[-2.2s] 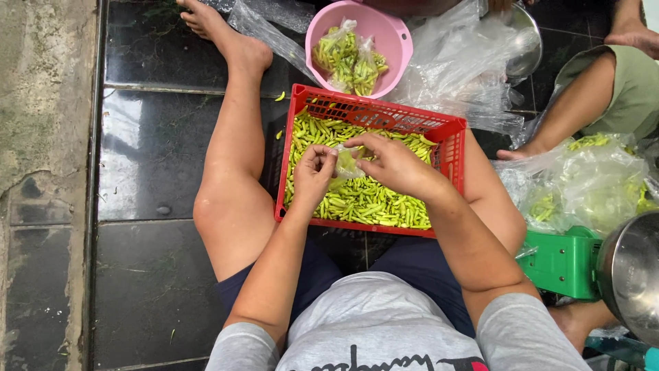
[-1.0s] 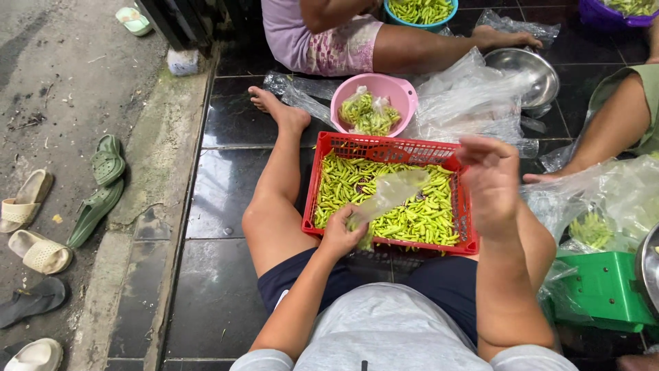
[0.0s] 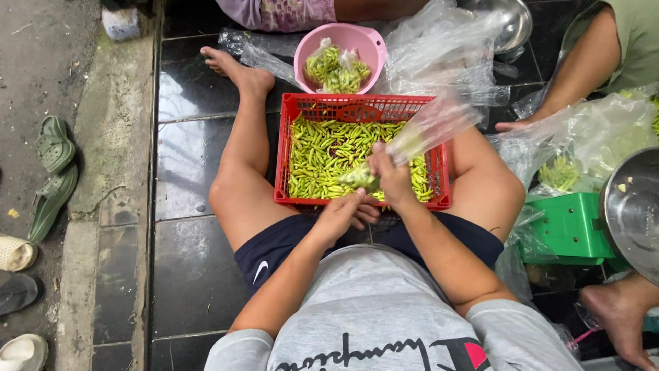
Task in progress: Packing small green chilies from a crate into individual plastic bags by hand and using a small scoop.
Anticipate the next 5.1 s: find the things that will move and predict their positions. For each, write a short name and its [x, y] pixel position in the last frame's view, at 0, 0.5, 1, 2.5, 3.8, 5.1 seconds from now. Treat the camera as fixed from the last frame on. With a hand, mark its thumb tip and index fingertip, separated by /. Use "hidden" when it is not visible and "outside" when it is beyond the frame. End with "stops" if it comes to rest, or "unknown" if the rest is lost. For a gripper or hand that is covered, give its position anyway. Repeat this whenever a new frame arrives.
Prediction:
small clear plastic bag: [379, 163] [325, 168] [369, 222] [357, 222] [363, 206] [338, 71]
left hand: [356, 187]/[372, 195] [308, 170]/[337, 172] [361, 238]/[366, 215] [348, 196]/[319, 156] [360, 197]/[356, 171] [328, 176]/[325, 160]
right hand: [378, 146]/[375, 170] [367, 188]/[348, 189] [353, 212]/[346, 206] [360, 206]/[353, 191] [371, 204]/[356, 183] [450, 112]/[453, 96]

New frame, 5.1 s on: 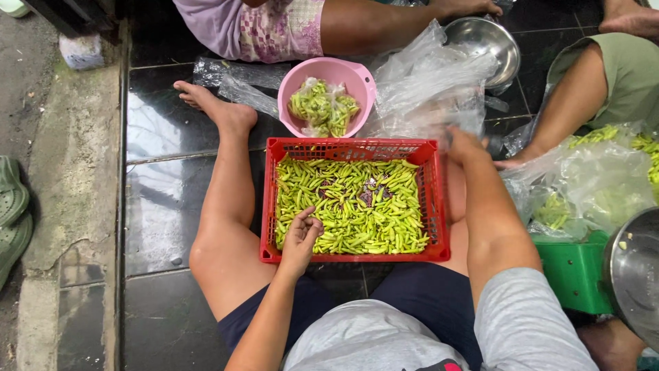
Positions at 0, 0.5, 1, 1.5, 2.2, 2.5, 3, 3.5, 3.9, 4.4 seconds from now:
small clear plastic bag: hidden [444, 148] [361, 206] [348, 234] [333, 217] [347, 232] [351, 243] [360, 248] [352, 243] [358, 259]
left hand: [317, 225]/[313, 207] [322, 223]/[319, 207] [359, 236]/[355, 235] [352, 248]/[346, 244] [346, 254]/[338, 250] [349, 261]/[338, 249] [352, 259]/[345, 248] [352, 263]/[350, 253] [349, 257]/[342, 247] [344, 252]/[343, 254]
right hand: [442, 150]/[444, 132] [445, 154]/[450, 138] [379, 219]/[392, 183] [367, 243]/[363, 240] [361, 253]/[364, 250] [357, 261]/[360, 255] [364, 244]/[365, 244] [368, 255]/[362, 233] [369, 249]/[367, 239] [363, 257]/[364, 234]

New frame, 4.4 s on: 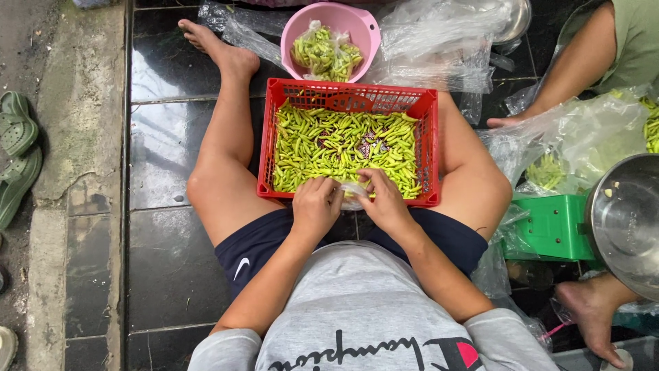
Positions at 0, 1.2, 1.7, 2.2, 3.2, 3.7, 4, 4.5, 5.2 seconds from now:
small clear plastic bag: [351, 195] [321, 141] [319, 136] [322, 137] [326, 139] stops
handful of green chilies: hidden hidden hidden hidden hidden [348, 176] [348, 178] [355, 165] [325, 133]
left hand: [339, 187]/[337, 188] [337, 147]/[317, 120] [333, 144]/[312, 118] [336, 146]/[317, 119] [337, 150]/[321, 122] [338, 150]/[321, 122] [338, 151]/[321, 121] [338, 152]/[322, 123] [340, 153]/[322, 126]
right hand: [357, 194]/[359, 171] [349, 164]/[365, 144] [365, 152]/[366, 147] [367, 153]/[367, 146] [349, 125]/[349, 115] [335, 190]/[347, 164] [340, 191]/[346, 170] [357, 172]/[353, 157] [330, 140]/[321, 129]

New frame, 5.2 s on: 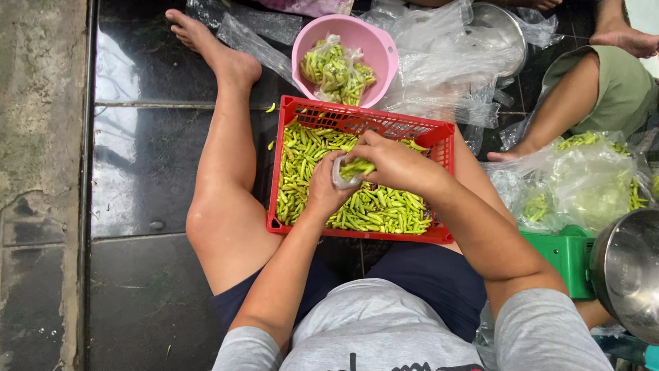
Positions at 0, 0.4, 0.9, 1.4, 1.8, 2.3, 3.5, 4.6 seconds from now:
small clear plastic bag: [346, 174] [347, 174] [328, 164] [326, 162] [343, 168] [341, 171] [339, 170] [352, 162]
handful of green chilies: hidden hidden hidden [345, 211] [370, 191] [354, 169] [341, 167] hidden
left hand: [360, 185]/[343, 155] [361, 182]/[342, 153] [348, 165]/[321, 146] [345, 165]/[318, 145] [358, 178]/[337, 149] [359, 185]/[341, 148] [357, 182]/[332, 143] [321, 182]/[325, 144]
right hand: [362, 176]/[351, 163] [357, 162]/[343, 160] [337, 215]/[353, 187] [343, 223]/[339, 205] [366, 201]/[359, 186] [354, 183]/[342, 166] [353, 167]/[344, 164] [373, 154]/[371, 145]

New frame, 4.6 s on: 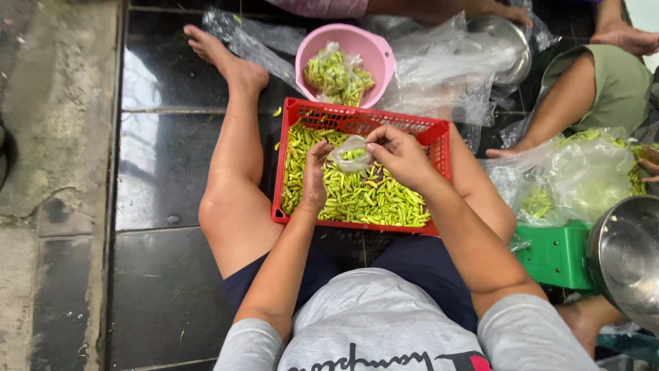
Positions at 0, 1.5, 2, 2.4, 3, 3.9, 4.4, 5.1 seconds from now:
small clear plastic bag: [351, 156] [379, 204] [404, 194] [391, 220] [397, 256] [377, 251] [372, 254] [382, 252]
left hand: [322, 174]/[327, 141] [377, 258]/[369, 233] [385, 237]/[380, 221] [377, 224]/[399, 236] [403, 284]/[409, 250] [395, 274]/[401, 239] [367, 244]/[340, 211] [406, 275]/[413, 247]
right hand: [369, 148]/[367, 139] [499, 167]/[501, 158] [413, 181]/[403, 195] [385, 244]/[372, 251] [383, 246]/[376, 243] [371, 243]/[373, 242] [390, 261]/[384, 256] [383, 266]/[388, 228]

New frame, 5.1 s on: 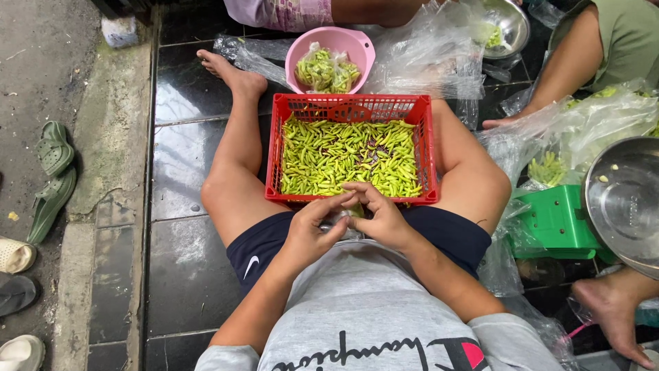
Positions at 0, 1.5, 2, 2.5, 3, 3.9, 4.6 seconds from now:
small clear plastic bag: [352, 213] [357, 232] [344, 75] [342, 78] [342, 78] [342, 78] hidden
small clear plastic bag: hidden hidden hidden hidden [462, 79] [341, 155] [350, 173]
left hand: [354, 220]/[353, 191] [347, 213]/[342, 174] [316, 167]/[311, 152] [319, 167]/[317, 153] [319, 170]/[319, 157] [334, 183]/[326, 188] [340, 195]/[335, 192]
right hand: [344, 221]/[344, 185] [352, 239]/[340, 212] [357, 74]/[371, 63] [429, 102]/[425, 92] [452, 95]/[451, 97] [353, 178]/[371, 155] [362, 185]/[361, 184]

